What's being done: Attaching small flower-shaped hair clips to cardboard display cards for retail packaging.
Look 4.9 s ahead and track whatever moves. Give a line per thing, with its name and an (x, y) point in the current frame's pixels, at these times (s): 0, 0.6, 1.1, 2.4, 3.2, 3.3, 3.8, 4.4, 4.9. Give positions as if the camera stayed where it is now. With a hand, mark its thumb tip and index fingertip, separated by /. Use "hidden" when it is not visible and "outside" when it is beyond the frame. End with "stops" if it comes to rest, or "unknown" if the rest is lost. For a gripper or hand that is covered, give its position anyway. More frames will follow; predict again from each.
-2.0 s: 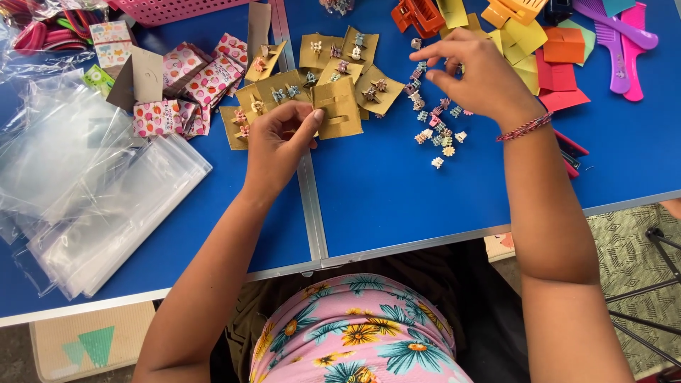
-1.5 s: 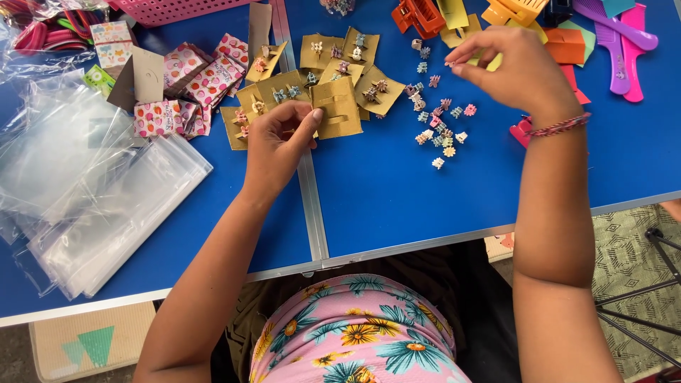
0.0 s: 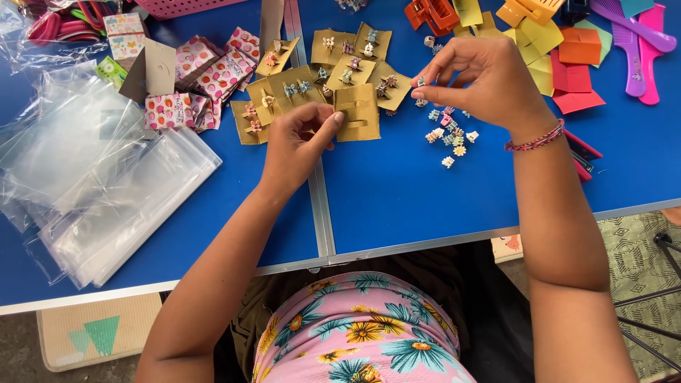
tan cardboard display card: (356, 113) (362, 119) (363, 116) (363, 117) (361, 120) (362, 120) (368, 121) (353, 113) (354, 113)
small blue flower clip: (420, 83) (390, 100) (364, 115) (361, 111) (361, 113) (361, 114) (368, 114) (351, 103) (352, 105)
left hand: (341, 117)/(344, 125) (346, 121)/(345, 113) (351, 126)/(353, 117) (349, 125)/(349, 117) (348, 124)/(350, 119) (350, 124)/(352, 119) (356, 128)/(357, 121) (338, 115)/(337, 114) (338, 115)/(339, 115)
right hand: (416, 97)/(425, 81) (383, 113)/(375, 96) (369, 121)/(364, 110) (371, 124)/(376, 104) (362, 122)/(361, 97) (362, 123)/(365, 101) (367, 125)/(373, 102) (414, 108)/(421, 91) (433, 89)/(433, 84)

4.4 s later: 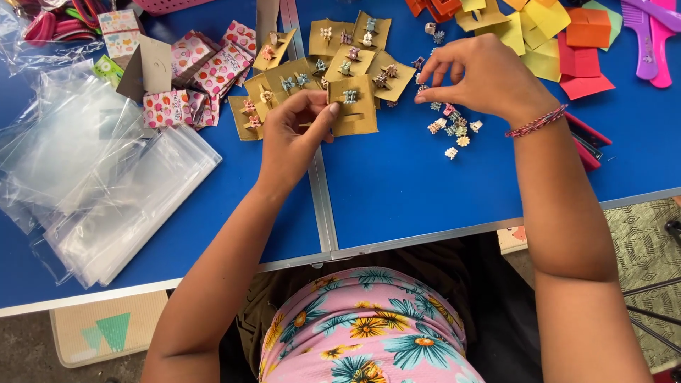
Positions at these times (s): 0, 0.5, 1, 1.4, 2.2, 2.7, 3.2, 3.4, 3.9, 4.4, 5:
small peach flower clip: hidden hidden hidden hidden hidden (432, 129) (432, 129) (432, 130) (393, 112) (372, 119) (368, 120)
small white flower clip: hidden hidden hidden (413, 76) (409, 83) (418, 102) stops
left hand: (337, 108)/(336, 107) (337, 108)/(338, 108) (337, 109)/(338, 107) (339, 111)/(337, 107) (339, 113)/(337, 107) (339, 111)/(336, 108) (340, 112)/(337, 108) (340, 110)/(337, 107) (342, 113)/(339, 109) (347, 119)/(344, 108) (347, 117)/(342, 111)
right hand: (415, 98)/(422, 81) (434, 79)/(435, 73) (419, 78)/(422, 72) (415, 75)/(417, 71) (410, 82)/(411, 70) (451, 121)/(440, 113) (444, 133)/(429, 124) (433, 133)/(426, 129) (399, 118)/(385, 106) (381, 123)/(371, 106) (372, 117)/(369, 117)

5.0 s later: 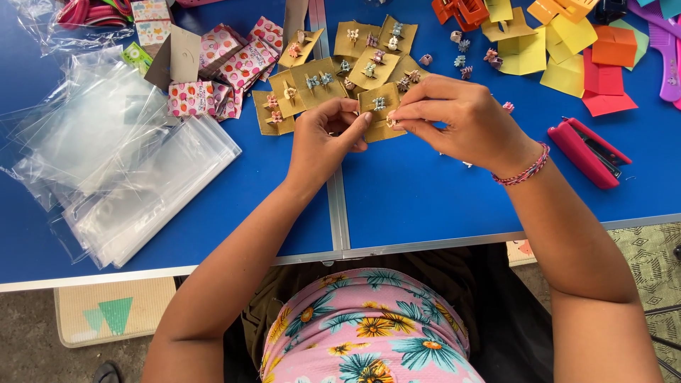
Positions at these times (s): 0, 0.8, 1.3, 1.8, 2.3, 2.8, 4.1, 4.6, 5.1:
tan cardboard display card: (381, 113) (383, 113) (341, 84) (334, 72) stops
small blue flower clip: (380, 103) (382, 107) (338, 72) (327, 65) stops
small peach flower clip: (390, 122) (381, 125) (347, 94) (342, 76) stops
left hand: (370, 118)/(365, 112) (375, 121)/(370, 109) (328, 89)/(327, 73) (329, 87)/(332, 79) (433, 220)/(439, 215) (404, 314)/(411, 319) unknown
right hand: (395, 119)/(392, 118) (388, 128)/(390, 132) outside outside (598, 18)/(611, 9) (575, 26)/(583, 15) outside (557, 23)/(559, 17) (677, 57)/outside

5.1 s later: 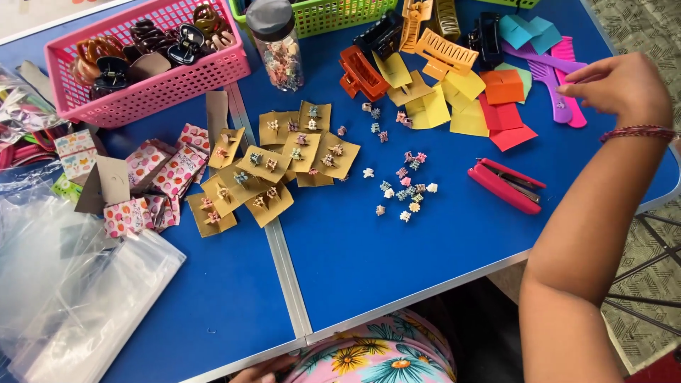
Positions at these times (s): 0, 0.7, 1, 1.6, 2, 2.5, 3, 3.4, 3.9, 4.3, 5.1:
orange folded card: (502, 86) (502, 86) (502, 86) (509, 106) (519, 90) (513, 87) (337, 240) (328, 231) (297, 206) (301, 206) (303, 208)
left hand: (276, 364)/(297, 356) (287, 363)/(305, 336) (268, 269)/(272, 254) (281, 270)/(286, 259) (281, 272)/(286, 260) (291, 271)/(298, 264) (349, 248)/(348, 234) (339, 235)/(342, 231) (299, 215)/(306, 212) (304, 217)/(311, 210) (308, 222)/(315, 216)
right hand: (557, 89)/(567, 89) (585, 72)/(597, 65) (579, 63)/(592, 56) (496, 117)/(516, 101) (511, 100)/(517, 77) (521, 84)/(525, 64) (354, 241)/(336, 230) (352, 222)/(338, 209) (397, 185)/(395, 183) (388, 201)/(389, 193) (433, 144)/(422, 135)

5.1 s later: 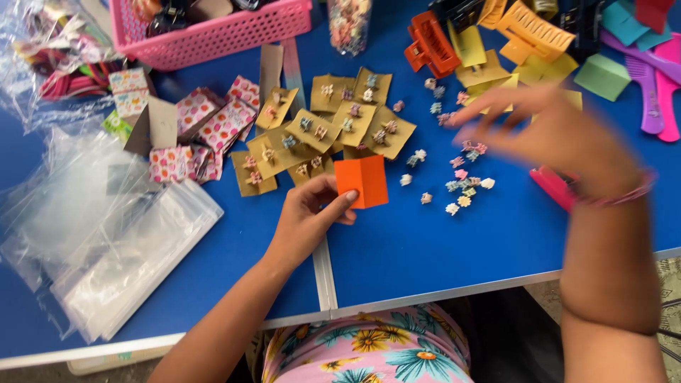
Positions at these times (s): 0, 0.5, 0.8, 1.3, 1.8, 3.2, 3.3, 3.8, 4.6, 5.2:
tan display card with two pinkish clips: (387, 133) (387, 133) (387, 133) (387, 133) (387, 133) (401, 106) (404, 107) (334, 117) stops
orange folded card: (362, 182) (378, 198) (373, 198) (323, 172) (283, 190) (286, 193) (283, 193) (263, 188) (352, 235) (352, 233)
red folded card: (653, 13) (647, 14) (675, 17) (540, 118) stops
bunch of small pastel flower clips: (464, 179) (464, 179) (464, 179) (464, 179) (450, 164) (432, 138) (432, 138) (432, 138) (426, 129) (454, 142)
left hand: (352, 197)/(359, 192) (368, 210)/(374, 206) (363, 211)/(369, 206) (317, 189)/(320, 183) (275, 206)/(280, 192) (282, 208)/(284, 197) (279, 207)/(281, 196) (259, 207)/(266, 194) (345, 245)/(348, 241) (341, 243)/(348, 234)
right hand: (496, 133)/(484, 122) (624, 13)/outside outside (587, 92)/(603, 76) (434, 189)/(460, 148) (419, 114)/(417, 89) (424, 104)/(423, 82) (366, 92)/(363, 82) (406, 146)/(401, 111) (497, 180)/(511, 161)

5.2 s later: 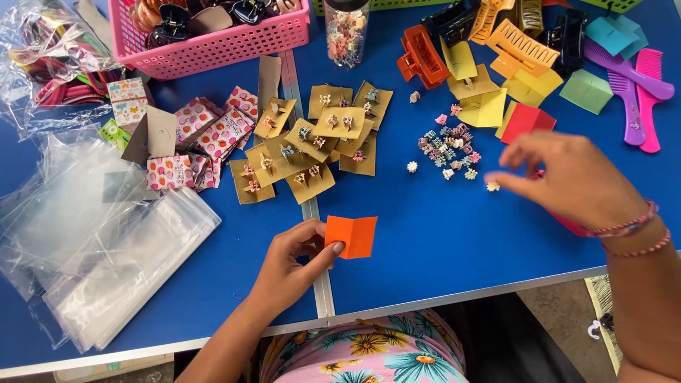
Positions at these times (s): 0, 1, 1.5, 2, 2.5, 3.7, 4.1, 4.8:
orange folded card: (350, 236) (345, 225) (352, 219) stops
left hand: (340, 246)/(347, 238) (335, 236)/(342, 226) (340, 227)/(349, 219) stops
right hand: (489, 186)/(502, 167) (488, 180)/(489, 159) (469, 141)/(478, 132) outside outside outside outside outside

